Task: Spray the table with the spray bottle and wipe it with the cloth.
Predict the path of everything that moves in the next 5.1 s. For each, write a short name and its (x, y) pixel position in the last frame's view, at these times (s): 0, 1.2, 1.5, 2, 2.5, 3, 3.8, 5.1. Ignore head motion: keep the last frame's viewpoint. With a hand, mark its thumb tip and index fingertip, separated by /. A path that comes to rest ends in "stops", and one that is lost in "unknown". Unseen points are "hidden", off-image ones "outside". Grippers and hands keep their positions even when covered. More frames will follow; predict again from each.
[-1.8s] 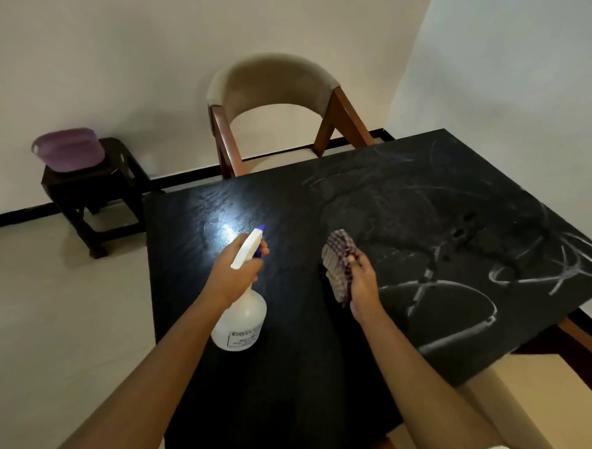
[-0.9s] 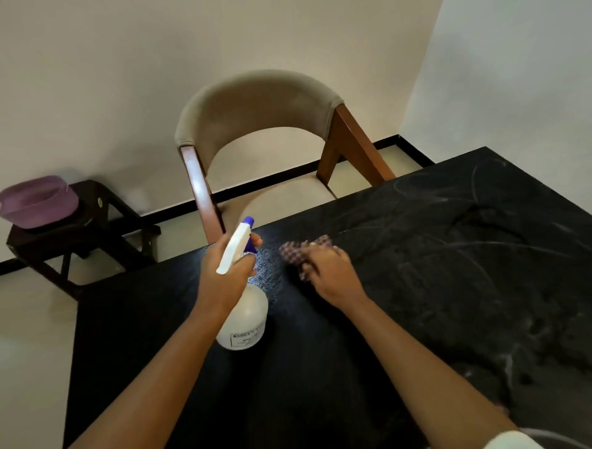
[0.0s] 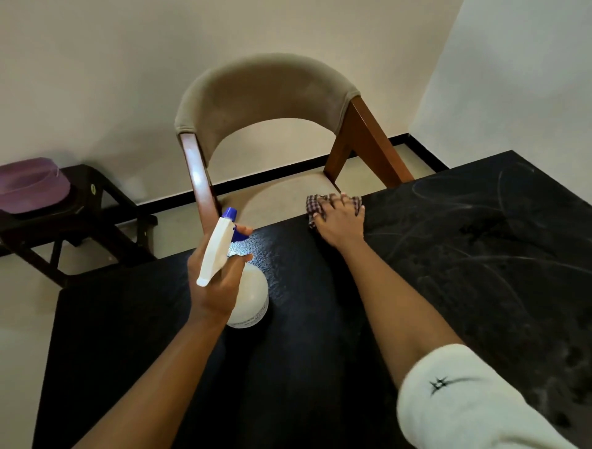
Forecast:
white spray bottle with blue nozzle: (240, 280) (243, 281) (242, 282) (243, 282) (241, 294) (236, 428) outside outside
checkered cloth: (332, 208) (339, 209) (321, 273) (338, 280) (371, 283) (384, 306) (406, 348) outside
left hand: (241, 248)/(233, 222) (238, 250)/(233, 224) (239, 251)/(241, 237) (237, 252)/(237, 236) (235, 259)/(236, 236) (235, 384)/(262, 345) outside outside
right hand: (317, 213)/(322, 197) (318, 215)/(327, 198) (306, 293)/(303, 260) (321, 293)/(324, 262) (350, 291)/(358, 263) (363, 316)/(373, 283) (383, 360)/(403, 323) outside

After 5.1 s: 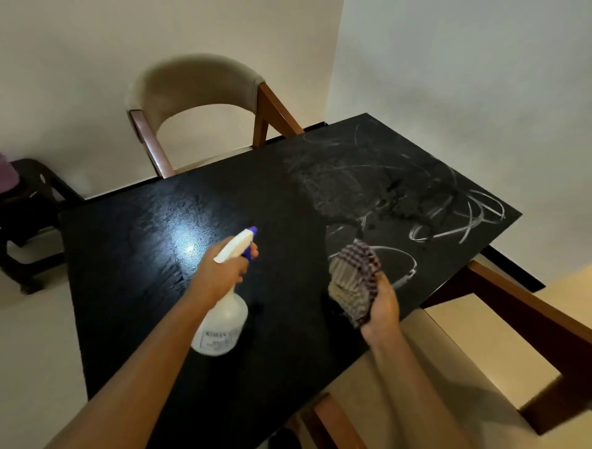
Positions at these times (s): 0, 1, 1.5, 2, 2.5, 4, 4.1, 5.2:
white spray bottle with blue nozzle: (228, 302) (273, 329) (276, 313) (273, 314) (275, 309) (280, 312) (280, 312) (250, 216)
checkered cloth: (354, 280) (339, 285) (331, 314) (313, 308) (337, 267) (386, 294) (384, 301) (366, 210)
left hand: (244, 267)/(258, 252) (278, 302)/(288, 283) (277, 296)/(288, 267) (274, 298)/(277, 271) (275, 292)/(278, 262) (275, 290)/(278, 265) (274, 290)/(279, 265) (260, 188)/(268, 177)
right hand: (371, 269)/(357, 259) (331, 296)/(324, 274) (324, 337)/(317, 307) (306, 329)/(297, 302) (326, 280)/(324, 258) (377, 300)/(375, 276) (375, 305)/(372, 282) (368, 201)/(364, 193)

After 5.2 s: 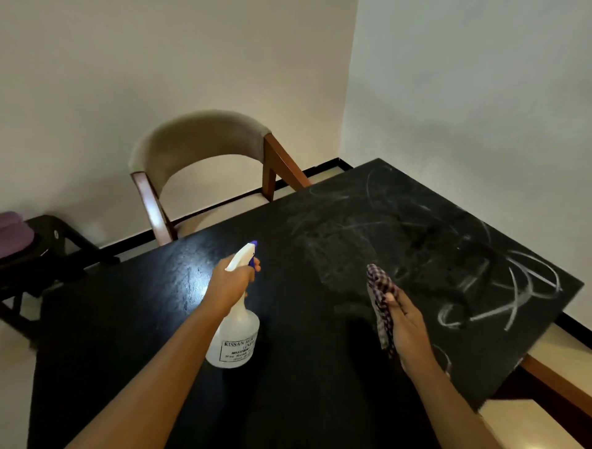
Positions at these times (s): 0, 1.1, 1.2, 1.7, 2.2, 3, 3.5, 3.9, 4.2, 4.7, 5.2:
white spray bottle with blue nozzle: (237, 315) (229, 248) (230, 252) (263, 352) outside outside outside outside outside outside outside
checkered cloth: (381, 304) (281, 232) (291, 245) (363, 338) outside outside outside outside outside outside (589, 323)
left hand: (250, 276)/(260, 264) (232, 233)/(228, 214) (232, 237)/(233, 215) (266, 311)/(274, 295) outside outside outside outside outside outside outside
right hand: (384, 292)/(378, 280) (266, 242)/(273, 221) (274, 258)/(283, 235) (346, 360)/(350, 320) outside/(447, 447) outside outside outside outside outside (585, 304)/(571, 317)

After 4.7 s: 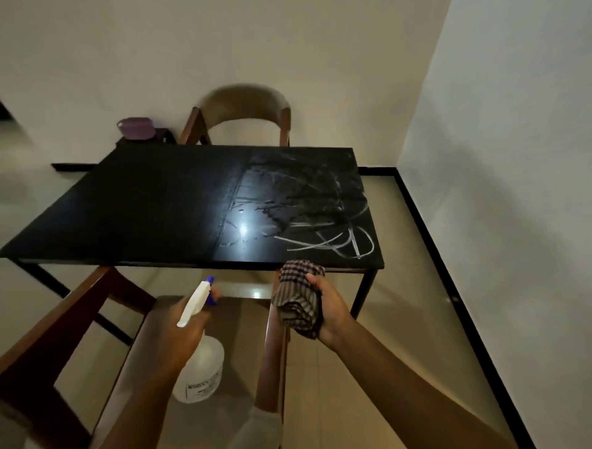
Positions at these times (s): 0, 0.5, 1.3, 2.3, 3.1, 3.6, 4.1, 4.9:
white spray bottle with blue nozzle: (201, 350) (217, 306) (225, 280) (215, 280) (215, 268) (208, 237) (210, 217) (216, 197)
checkered cloth: (299, 297) (297, 236) (234, 241) (252, 224) (260, 204) (257, 205) (238, 221) (263, 192)
left hand: (209, 313)/(219, 291) (226, 278)/(227, 266) (216, 269)/(220, 250) (205, 264)/(197, 259) (203, 253)/(187, 252) (198, 226)/(193, 215) (203, 206)/(193, 197) (207, 195)/(198, 171)
right hand: (306, 279)/(289, 286) (300, 224)/(289, 229) (229, 257)/(221, 245) (250, 233)/(243, 223) (253, 208)/(252, 197) (248, 210)/(252, 199) (229, 223)/(225, 209) (256, 193)/(260, 182)

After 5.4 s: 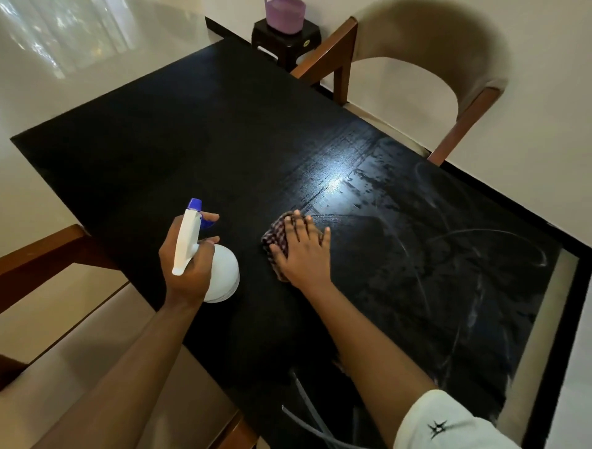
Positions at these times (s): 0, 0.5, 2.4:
white spray bottle with blue nozzle: (212, 258) (229, 241) (272, 191)
checkered cloth: (290, 242) (300, 222) (414, 200)
left hand: (211, 236)/(207, 202) (227, 220)/(225, 186) (284, 167)/(301, 144)
right hand: (274, 243)/(291, 217) (282, 223)/(301, 202) (402, 195)/(427, 186)

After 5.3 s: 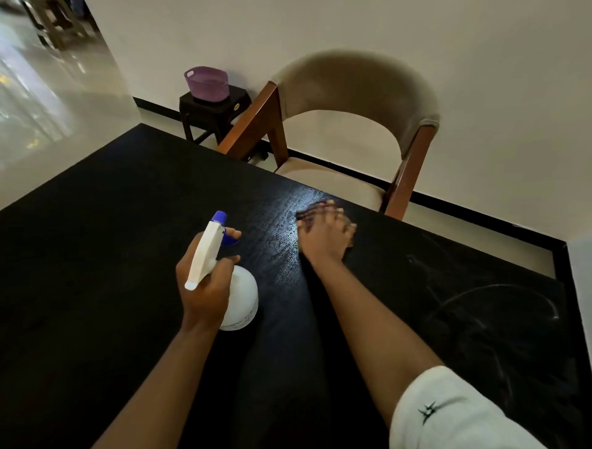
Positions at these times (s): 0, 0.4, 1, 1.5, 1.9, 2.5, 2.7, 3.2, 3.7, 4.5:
white spray bottle with blue nozzle: hidden (231, 279) (235, 285) (243, 285) (322, 331) (475, 446) (480, 442) (410, 369) (440, 368) (433, 376)
checkered cloth: (322, 223) (370, 206) (399, 238) (367, 257) (528, 241) outside (522, 281) (504, 269) (440, 283) (479, 288)
right hand: (297, 222)/(318, 208) (355, 200)/(374, 200) (387, 235)/(403, 226) (356, 262)/(368, 235) (525, 240)/(523, 245) outside/(590, 278) (519, 277)/(520, 271) (489, 273)/(506, 254) (429, 289)/(431, 257) (465, 289)/(479, 263)

